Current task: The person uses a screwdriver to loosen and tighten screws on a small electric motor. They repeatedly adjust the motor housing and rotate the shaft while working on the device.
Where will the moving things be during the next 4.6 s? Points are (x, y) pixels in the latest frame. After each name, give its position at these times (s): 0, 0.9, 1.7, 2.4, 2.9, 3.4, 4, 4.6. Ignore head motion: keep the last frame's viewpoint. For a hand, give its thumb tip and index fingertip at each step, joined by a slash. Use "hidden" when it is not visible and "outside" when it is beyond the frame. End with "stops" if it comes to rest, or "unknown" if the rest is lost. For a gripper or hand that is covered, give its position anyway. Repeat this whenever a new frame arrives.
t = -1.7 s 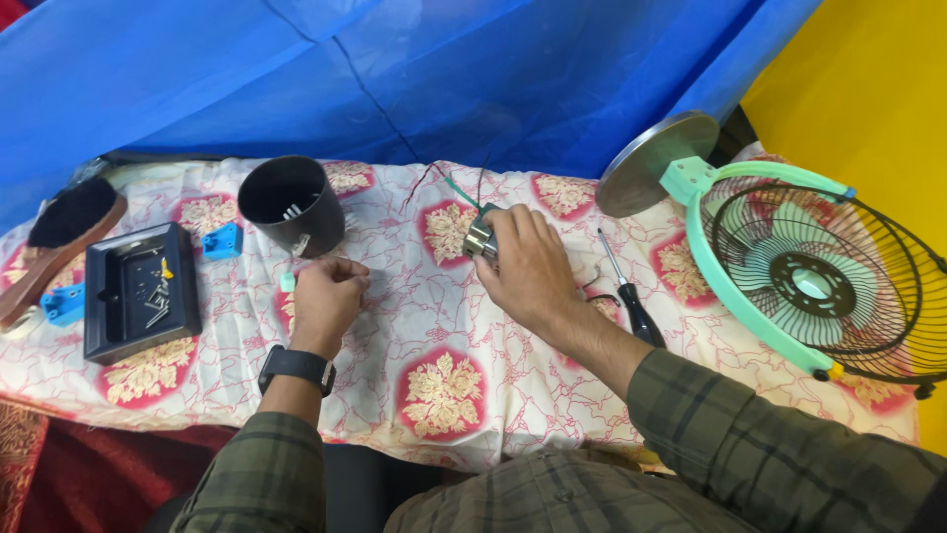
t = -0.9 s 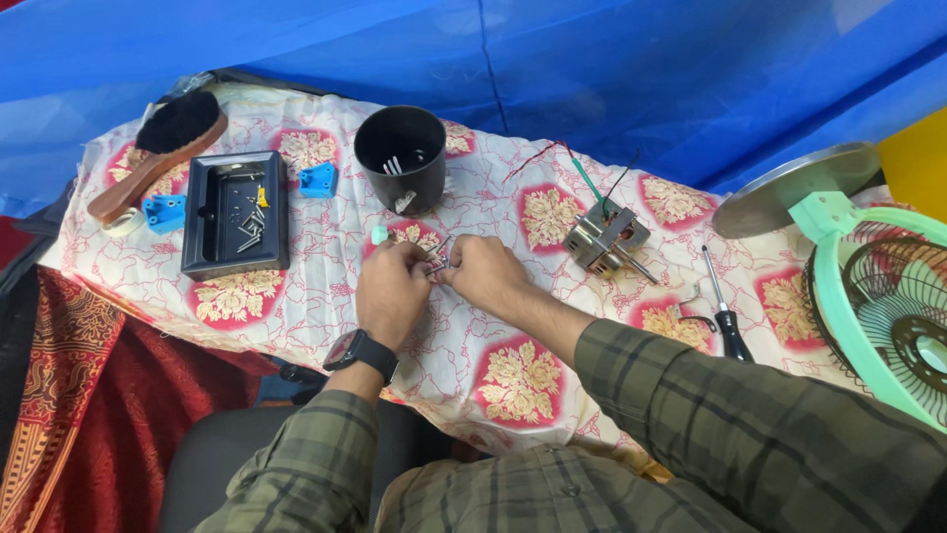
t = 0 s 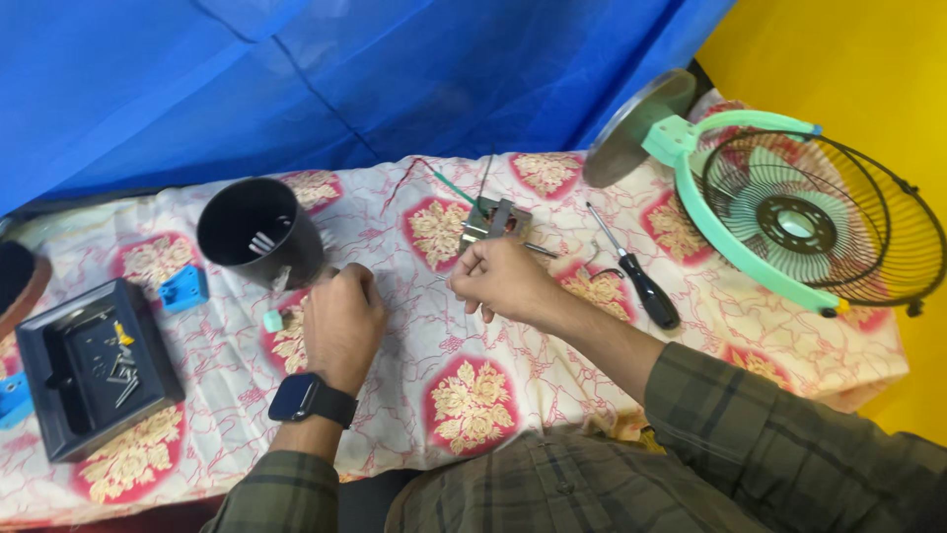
small metal electric motor: (496, 227) (496, 227) (532, 234) (498, 242) (495, 231) (489, 243) (497, 248) (498, 249)
long thin metal screw: hidden (559, 223) hidden hidden hidden (521, 241) (527, 241) (509, 239)
left hand: (369, 284)/(368, 281) (546, 221)/(545, 214) (506, 208)/(504, 187) (467, 217)/(451, 202) (450, 212)/(452, 209) (439, 248)/(442, 242) (440, 247)/(443, 242) (461, 246)/(460, 236)
right hand: (454, 283)/(459, 287) (577, 230)/(567, 219) (530, 225)/(524, 221) (523, 239)/(514, 235) (521, 229)/(524, 228) (518, 244)/(526, 240) (530, 247)/(534, 238) (518, 247)/(519, 242)

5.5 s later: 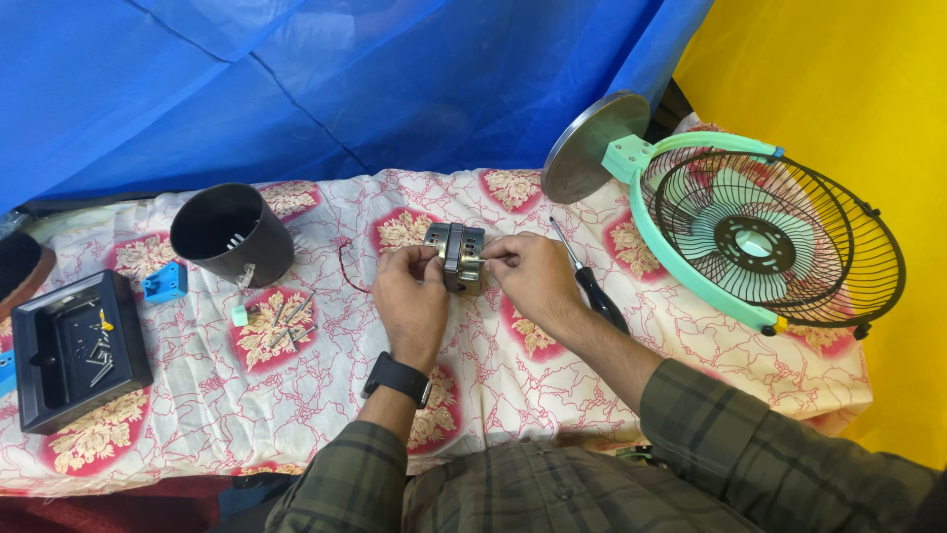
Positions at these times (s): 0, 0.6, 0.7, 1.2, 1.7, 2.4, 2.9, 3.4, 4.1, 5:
long thin metal screw: (487, 259) (464, 270) (464, 271) (461, 272) (461, 272) hidden hidden hidden hidden hidden
right hand: (491, 264)/(487, 253) (485, 277)/(484, 270) (481, 276)/(481, 271) (482, 278)/(483, 273) (481, 278)/(479, 269) (476, 279)/(473, 267) (481, 281)/(473, 266) (481, 277)/(476, 265) (479, 276)/(474, 266) (482, 268)/(486, 261)

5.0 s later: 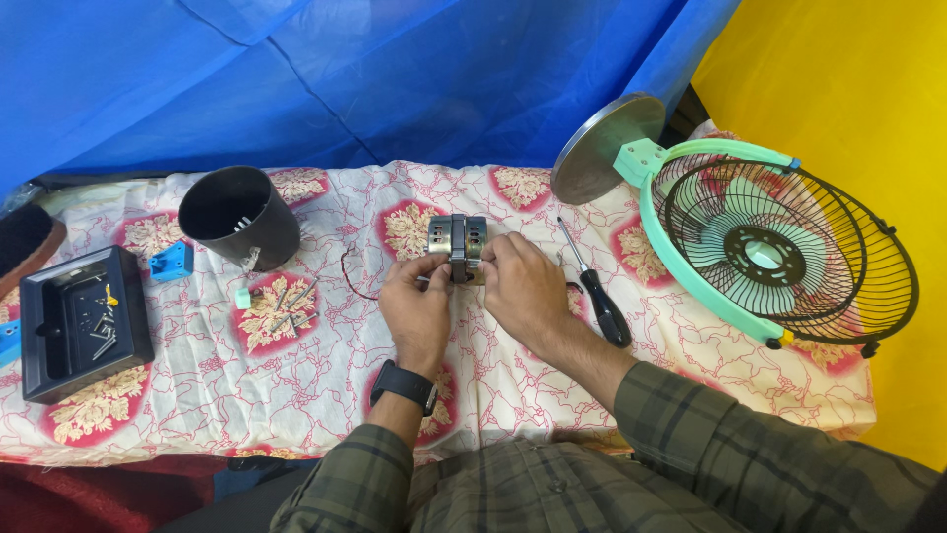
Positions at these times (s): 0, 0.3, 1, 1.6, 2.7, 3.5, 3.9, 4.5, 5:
left hand: (446, 265)/(443, 257) (447, 265)/(441, 261) (442, 262)/(439, 261) (442, 262)/(440, 264) (442, 264)/(436, 260) (440, 263)/(434, 260) (453, 275)/(430, 253) (479, 276)/(433, 252) (471, 276)/(430, 248)
right hand: (487, 266)/(492, 259) (485, 262)/(491, 259) (478, 266)/(484, 263) (477, 267)/(484, 263) (475, 267)/(483, 263) (474, 268)/(482, 264) (489, 280)/(487, 271) (579, 287)/(592, 275) (573, 304)/(578, 284)

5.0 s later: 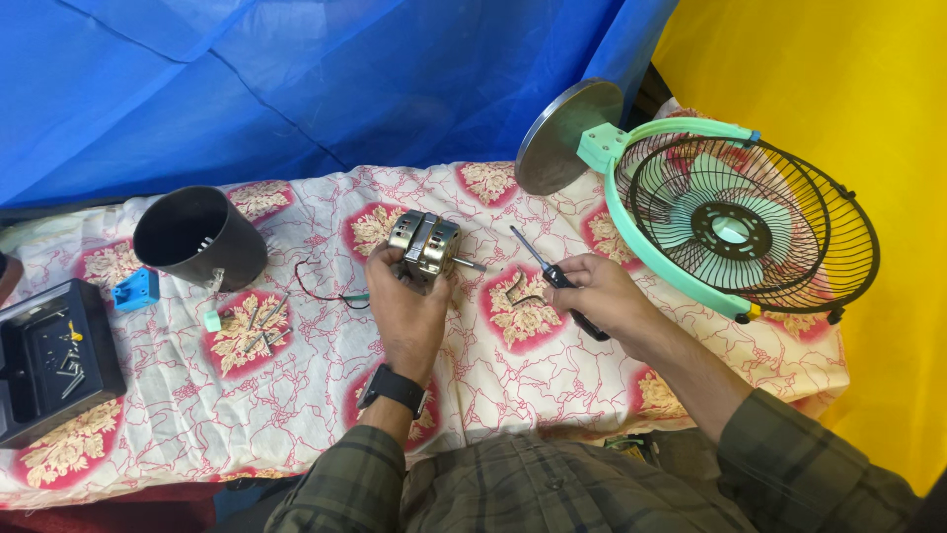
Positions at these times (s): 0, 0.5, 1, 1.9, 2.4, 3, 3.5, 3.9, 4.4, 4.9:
black-handled screwdriver: (555, 275) (505, 297) stops
right hand: (545, 295)/(551, 274) (517, 317)/(516, 297) (516, 316)/(513, 298) (520, 316)/(534, 304) (519, 314)/(535, 311) (513, 309)/(531, 329) (513, 301)/(523, 317) (511, 322)/(526, 306) (505, 321)/(523, 300) (514, 319)/(532, 299)

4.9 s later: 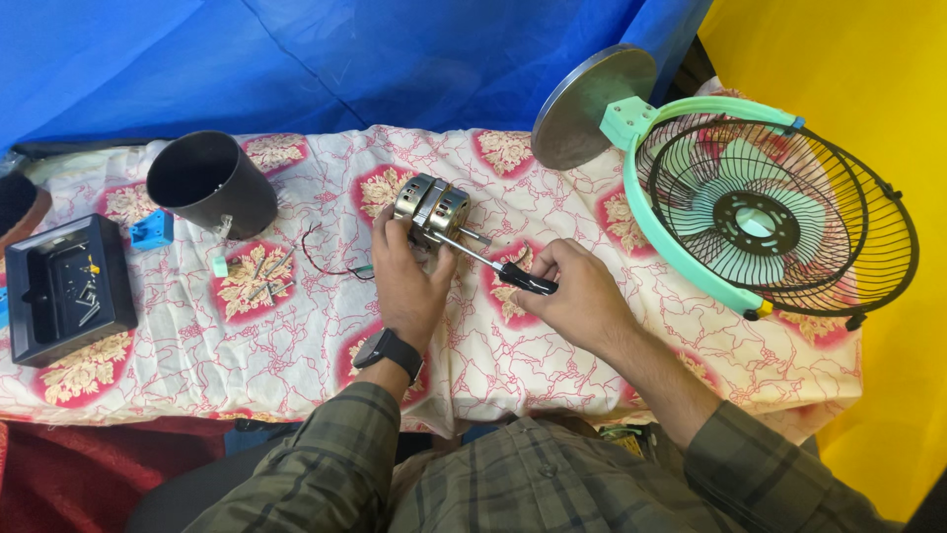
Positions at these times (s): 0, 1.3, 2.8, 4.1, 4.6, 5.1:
right hand: (518, 298)/(538, 279) (525, 272)/(529, 277) (506, 310)/(528, 280) (517, 277)/(531, 288) stops

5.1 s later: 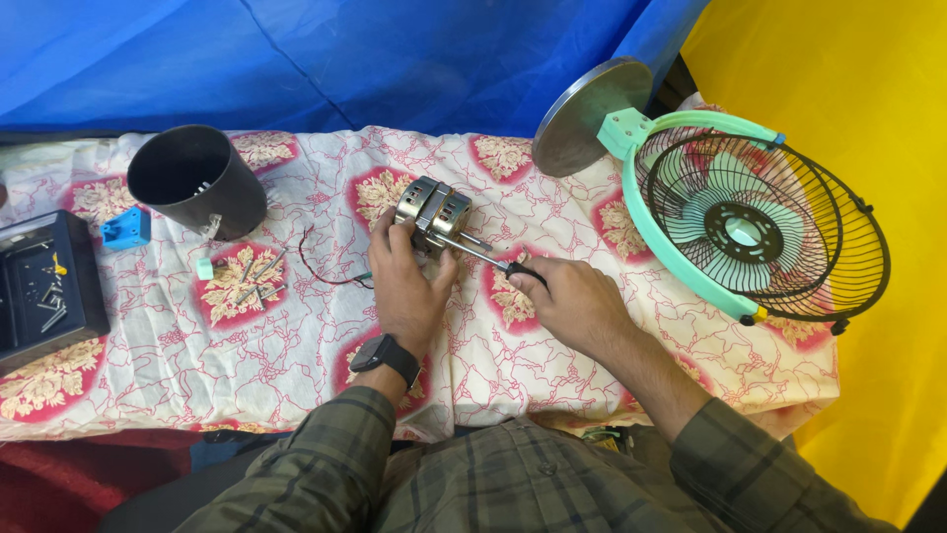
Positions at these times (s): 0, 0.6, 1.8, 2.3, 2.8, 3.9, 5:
black-handled screwdriver: (511, 269) (509, 277) (513, 272) (522, 281) (512, 277) (514, 271) (515, 250)
right hand: (514, 284)/(525, 279) (509, 295)/(528, 286) (542, 301)/(542, 274) (537, 295)/(548, 301) (528, 293)/(538, 296) (522, 296)/(540, 274) (584, 253)/(581, 258)

